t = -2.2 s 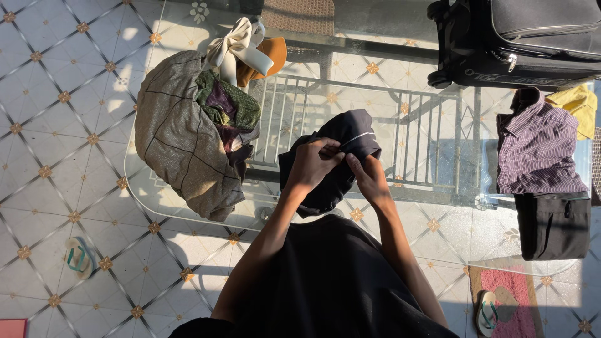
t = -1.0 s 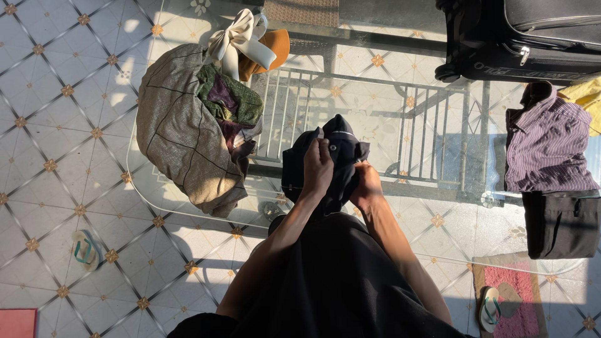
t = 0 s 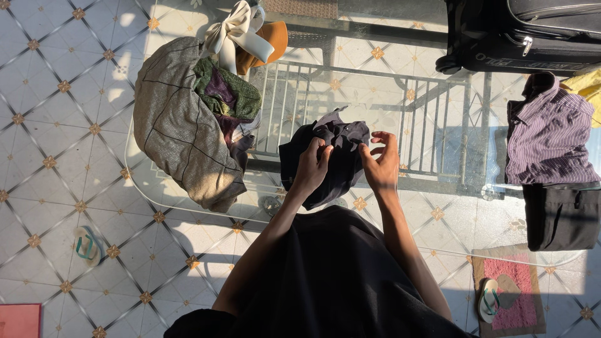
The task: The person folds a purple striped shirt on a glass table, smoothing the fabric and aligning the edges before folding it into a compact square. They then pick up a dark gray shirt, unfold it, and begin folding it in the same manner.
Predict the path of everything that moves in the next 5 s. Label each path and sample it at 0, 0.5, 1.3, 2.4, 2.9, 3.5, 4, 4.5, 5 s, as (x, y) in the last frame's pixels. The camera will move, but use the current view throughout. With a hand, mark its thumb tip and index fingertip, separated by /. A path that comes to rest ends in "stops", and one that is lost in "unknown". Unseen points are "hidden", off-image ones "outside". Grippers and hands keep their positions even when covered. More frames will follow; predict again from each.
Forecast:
dark gray button-up shirt: (333, 158) (326, 153) (344, 148) (341, 162) (339, 166) (339, 165) (334, 154) (334, 153) (338, 150)
left hand: (331, 146)/(326, 148) (330, 145)/(326, 152) (352, 124)/(345, 130) (350, 136)/(334, 133) (341, 133)/(336, 137) (336, 132)/(330, 140) (329, 126)/(326, 127) (329, 117)/(326, 124) (343, 136)/(339, 133)
right hand: (363, 144)/(377, 138) (331, 161)/(344, 160) (362, 133)/(367, 139) (350, 137)/(349, 138) (348, 130)/(342, 142) (369, 126)/(356, 132) (337, 143)/(354, 137) (331, 150)/(339, 143) (358, 134)/(356, 145)

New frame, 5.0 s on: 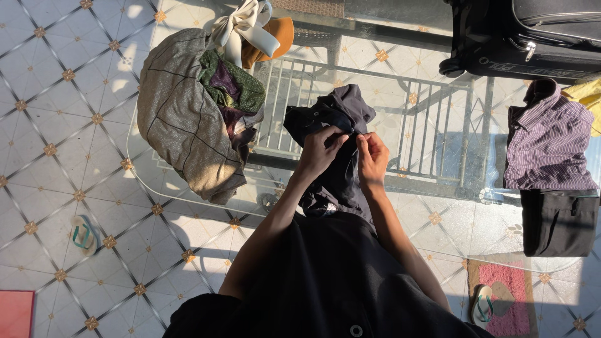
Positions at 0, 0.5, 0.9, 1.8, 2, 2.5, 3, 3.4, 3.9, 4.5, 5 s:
left hand: (345, 137)/(342, 134) (340, 132)/(337, 136) (336, 132)/(335, 137) (334, 137)/(327, 139) (336, 129)/(330, 127) (343, 148)/(340, 144) (339, 142)/(333, 148) (339, 145)/(335, 149) (342, 140)/(338, 155) (316, 127)/(320, 139) (334, 132)/(326, 126)
right hand: (359, 135)/(358, 146) (343, 137)/(345, 147) (343, 137)/(345, 152) (344, 148)/(361, 134) (345, 153)/(351, 144) (363, 145)/(362, 141) (345, 149)/(349, 156) (340, 154)/(345, 163) (350, 154)/(341, 156) (376, 139)/(377, 140) (352, 154)/(349, 152)

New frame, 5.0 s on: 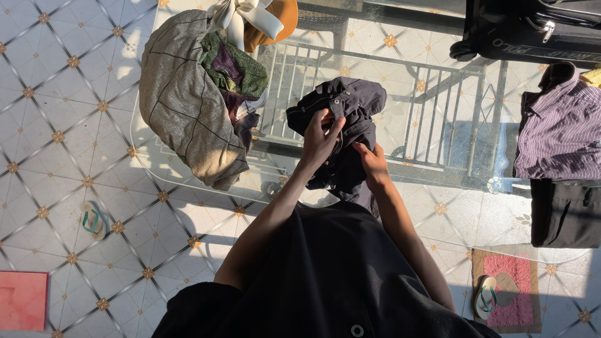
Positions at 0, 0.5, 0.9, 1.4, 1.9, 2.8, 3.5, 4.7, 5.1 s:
left hand: (340, 121)/(332, 114) (328, 140)/(328, 136) (335, 141)/(335, 145) (347, 145)/(331, 152) (333, 130)/(324, 143) (348, 160)/(344, 146) (337, 149)/(337, 140) (340, 139)/(337, 137) (316, 124)/(320, 134)
right hand: (358, 144)/(354, 142) (379, 134)/(389, 127) (338, 144)/(347, 153) (343, 147)/(346, 156) (358, 136)/(357, 148) (380, 130)/(362, 126) (339, 148)/(352, 143) (353, 143)/(351, 153) (391, 136)/(384, 141)

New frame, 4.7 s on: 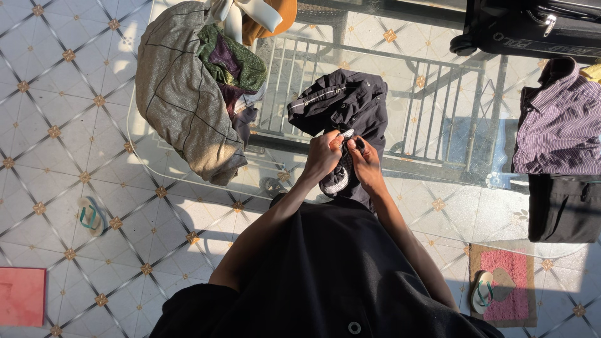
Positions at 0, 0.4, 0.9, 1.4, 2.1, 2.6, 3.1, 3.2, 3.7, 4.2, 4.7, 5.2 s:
dark gray button-up shirt: (347, 130) (348, 132) (346, 133) (363, 138) (384, 106) (427, 86) (532, 124) (496, 108) (369, 149) (358, 146) (375, 132) (376, 138)
left hand: (338, 136)/(336, 134) (315, 121)/(319, 131) (323, 119)/(315, 111) (367, 121)/(345, 88) (377, 127)/(362, 119) (347, 57)/(343, 53) outside outside (373, 98)/(362, 79) (305, 165)/(280, 157) (358, 184)/(350, 166) (389, 112)/(383, 113)
right hand: (352, 140)/(350, 150) (390, 133)/(383, 138) (387, 144)/(409, 129) (376, 108)/(374, 93) (471, 51)/(469, 30) (531, 63)/(536, 47) outside outside (402, 110)/(412, 80) (406, 171)/(413, 181) (370, 192)/(370, 170) (420, 133)/(430, 129)

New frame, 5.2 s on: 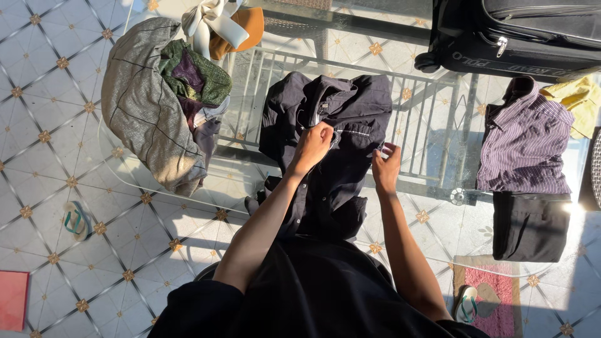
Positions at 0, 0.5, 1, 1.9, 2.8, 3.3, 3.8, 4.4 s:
dark gray button-up shirt: (327, 155) (322, 155) (320, 158) (303, 169) (293, 178) (291, 174) (288, 169) (288, 164)
left hand: (333, 130)/(329, 131) (350, 112)/(326, 105) (317, 136)/(316, 133) (280, 141)/(288, 146) (250, 189)/(258, 190) (271, 159)/(235, 153) (260, 177)/(245, 161) (261, 179)/(240, 161)
right hand: (374, 150)/(385, 146) (332, 183)/(326, 169) (363, 149)/(366, 141) (311, 183)/(313, 160) (328, 160)/(325, 156) (316, 169)/(301, 163) (290, 130)/(293, 124) (306, 120)/(310, 117)

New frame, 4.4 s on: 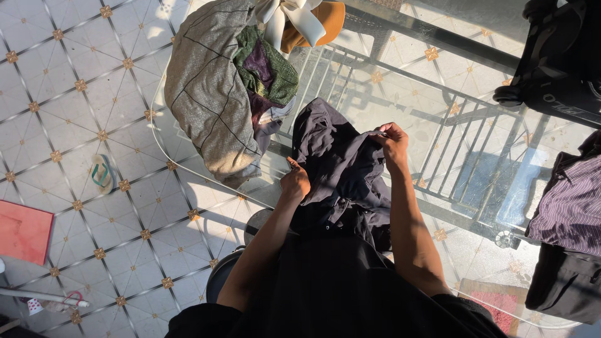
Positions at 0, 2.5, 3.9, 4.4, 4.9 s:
dark gray button-up shirt: (338, 174) (517, 37) (518, 64) (414, 106) (389, 136)
right hand: (372, 134)/(377, 131) outside outside (427, 190)/(430, 179) (420, 240)/(416, 231)

